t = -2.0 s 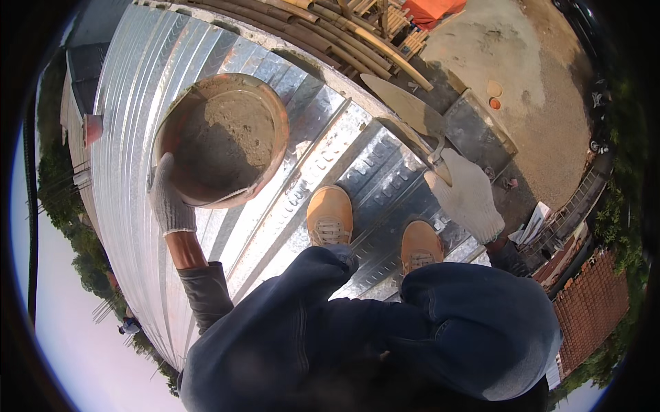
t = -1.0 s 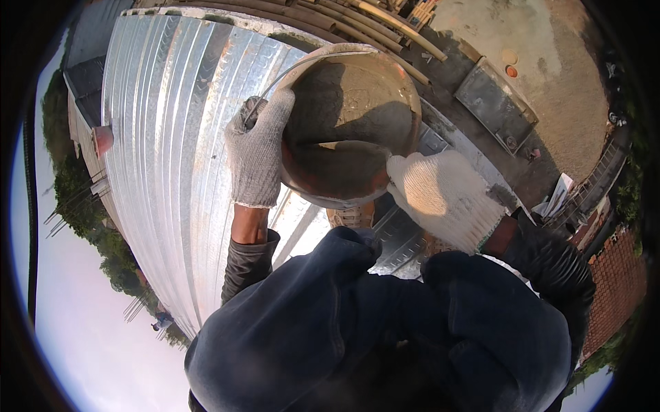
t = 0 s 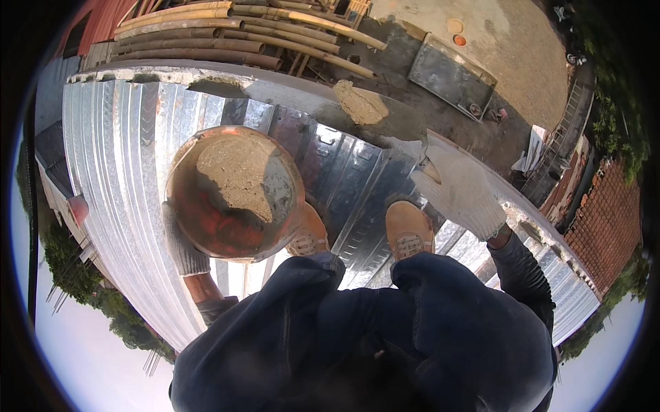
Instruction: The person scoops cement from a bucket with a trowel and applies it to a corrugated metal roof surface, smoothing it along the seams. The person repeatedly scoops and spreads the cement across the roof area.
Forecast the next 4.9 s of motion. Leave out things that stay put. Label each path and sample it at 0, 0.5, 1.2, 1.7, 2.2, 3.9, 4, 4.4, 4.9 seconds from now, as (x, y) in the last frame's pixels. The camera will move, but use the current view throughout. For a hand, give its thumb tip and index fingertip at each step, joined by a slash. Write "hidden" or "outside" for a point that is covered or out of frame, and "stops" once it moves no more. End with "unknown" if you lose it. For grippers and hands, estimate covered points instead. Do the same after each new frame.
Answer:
orange cement bucket: (236, 193) (228, 202) (258, 183) (264, 180) (262, 176) (232, 185) (240, 181) stops
pointed metal trowel: (390, 117) (373, 148) (317, 176) (285, 205) (288, 225) (384, 149) (394, 147) (357, 106) (357, 118)
left hand: (175, 207)/(182, 193) (169, 217)/(175, 202) (177, 180)/(186, 176) (189, 167)/(196, 165) (174, 175)/(182, 169) (163, 187)/(171, 177) (163, 188)/(172, 178) (166, 186)/(175, 176) (168, 191)/(177, 180)
right hand: (421, 180)/(429, 170) (415, 211)/(417, 195) (392, 231)/(380, 206) (351, 248)/(327, 233) (356, 265)/(364, 246) (439, 198)/(431, 182) (444, 197)/(434, 180) (407, 155)/(399, 133) (409, 158)/(404, 146)

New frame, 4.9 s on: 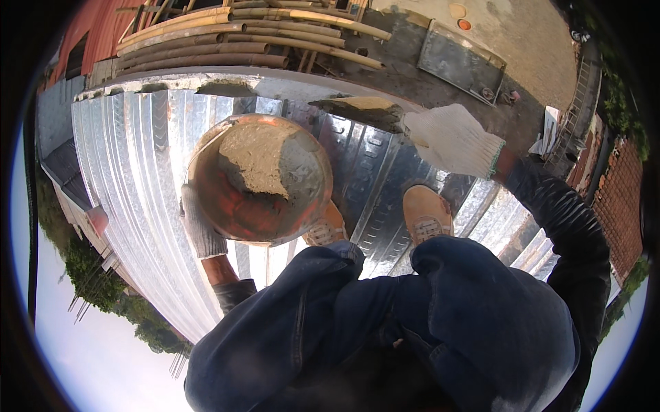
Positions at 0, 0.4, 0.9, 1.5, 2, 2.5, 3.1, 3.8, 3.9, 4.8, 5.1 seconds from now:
orange cement bucket: (261, 179) (261, 178) (261, 178) (256, 175) (258, 173) (259, 183) (258, 193) (252, 193) (263, 183) (291, 151) (289, 150)
pointed metal trowel: (369, 105) (405, 110) (410, 111) (411, 135) (444, 126) (373, 98) (399, 137) (431, 141) (446, 142) (320, 180) (305, 194)
left hand: (188, 189)/(197, 177) (188, 188)/(197, 176) (186, 188)/(197, 175) (184, 186)/(195, 173) (186, 182)/(195, 172) (184, 191)/(195, 180) (185, 202)/(196, 190) (180, 203)/(190, 193) (185, 193)/(194, 183) (216, 127)/(224, 132) (216, 123)/(225, 128)
right hand: (424, 142)/(419, 130) (453, 158)/(453, 141) (447, 160)/(448, 148) (468, 177)/(464, 167) (487, 174)/(489, 165) (422, 134)/(419, 122) (450, 182)/(450, 171) (492, 173)/(491, 163) (502, 177)/(501, 167) (381, 215)/(374, 197) (364, 234)/(367, 222)

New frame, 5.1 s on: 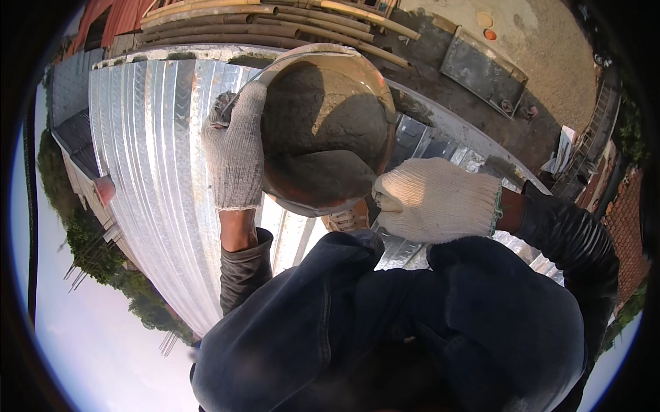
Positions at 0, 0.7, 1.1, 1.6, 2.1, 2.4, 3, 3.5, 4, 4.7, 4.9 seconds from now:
orange cement bucket: (324, 129) (280, 147) (271, 152) (269, 153) (272, 152) (272, 153) (268, 151) (263, 154) (266, 154) stops
pointed metal trowel: (335, 175) (438, 103) (414, 123) (438, 117) (401, 118) (425, 130) (428, 128) (450, 129) (465, 169) (460, 140) (450, 140)
left hand: (252, 91)/(258, 99) (196, 130)/(205, 125) (195, 143)/(207, 136) (194, 145)/(206, 136) (194, 148)/(205, 137) (195, 147)/(207, 137) (193, 143)/(205, 133) (183, 155)/(196, 143) (190, 147)/(201, 136) (193, 147)/(204, 138) (194, 147)/(206, 139)
right hand: (392, 221)/(395, 210) (473, 171)/(476, 155) (448, 184)/(449, 169) (471, 195)/(469, 169) (434, 178)/(426, 150) (458, 192)/(458, 176) (467, 174)/(468, 167) (478, 191)/(485, 182) (471, 229)/(478, 224) (483, 200)/(490, 193) (483, 191)/(489, 185)

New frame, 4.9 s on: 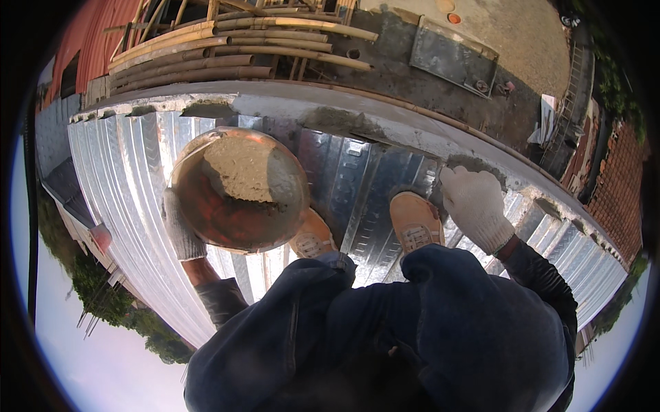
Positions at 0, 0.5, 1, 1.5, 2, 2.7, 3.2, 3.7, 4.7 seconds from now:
orange cement bucket: (240, 190) (239, 193) (237, 197) (258, 179) (265, 172) (257, 176) (244, 187) (241, 188) (252, 206)
pointed metal trowel: (404, 147) (398, 126) (385, 149) (382, 156) (303, 188) (296, 218) (360, 118) (362, 143) (270, 108)
left hand: (169, 197)/(178, 186) (167, 200)/(177, 188) (165, 203)/(177, 192) (170, 187)/(178, 177) (186, 161)/(194, 156) (175, 175)/(183, 166) (169, 193)/(177, 185) (170, 194)/(176, 184) (187, 230)/(196, 216)
right hand: (448, 194)/(454, 186) (438, 177)/(439, 167) (436, 198)/(436, 187) (436, 211)/(443, 198) (361, 230)/(355, 206) (369, 254)/(373, 230) (406, 176)/(407, 161) (408, 206)/(400, 188) (289, 66)/(295, 66)

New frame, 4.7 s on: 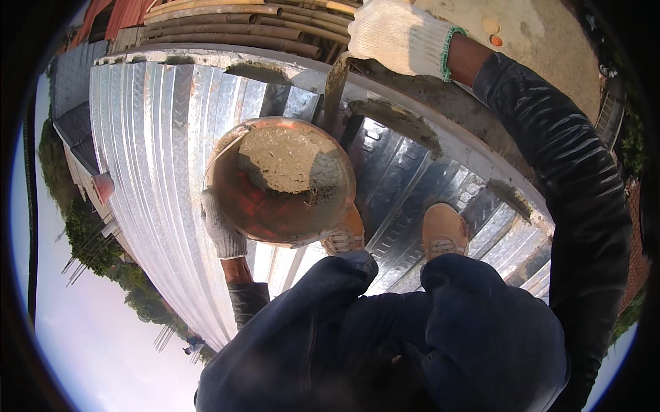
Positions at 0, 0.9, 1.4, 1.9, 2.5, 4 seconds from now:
orange cement bucket: (280, 181) (278, 181) (278, 176) (281, 172) (280, 175) (260, 181)
pointed metal trowel: (335, 84) (408, 99) (435, 142) (362, 83) (401, 77) (436, 129)
left hand: (205, 192)/(218, 179) (203, 195)/(215, 181) (203, 188)/(215, 173) (205, 186)/(218, 171) (205, 188)/(217, 174) (207, 193)/(203, 181)
right hand: (367, 48)/(373, 49) (463, 136)/(459, 120) (469, 204)/(471, 185) (415, 69)/(403, 60) (463, 78)/(455, 67) (469, 197)/(473, 185)

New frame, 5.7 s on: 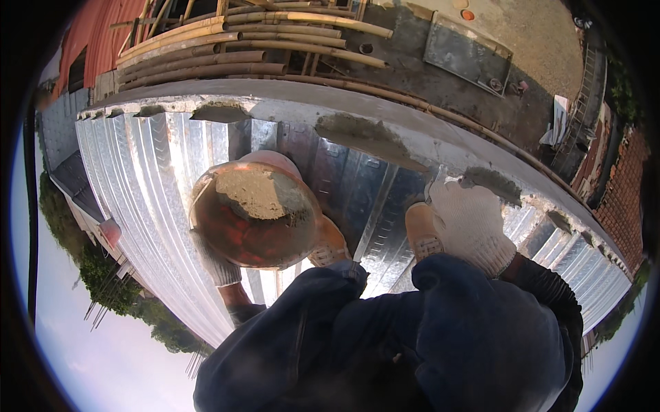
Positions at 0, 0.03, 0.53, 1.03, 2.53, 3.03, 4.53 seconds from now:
orange cement bucket: (256, 212) (259, 210) (255, 209) (254, 204) (283, 175) (260, 185) (260, 188)
pointed metal trowel: (397, 157) (402, 159) (364, 142) (404, 147) (286, 214) (386, 118) (372, 89)
left hand: (205, 231)/(201, 222) (207, 227)/(204, 217) (204, 228)/(201, 218) (195, 227)/(200, 215) (200, 169)/(210, 160) (184, 195)/(194, 185) (186, 198)/(196, 186)
right hand: (437, 214)/(438, 198) (445, 217)/(447, 202) (407, 200)/(404, 175) (441, 212)/(452, 201) (332, 258)/(348, 244) (428, 200)/(434, 167) (442, 87)/(433, 75)

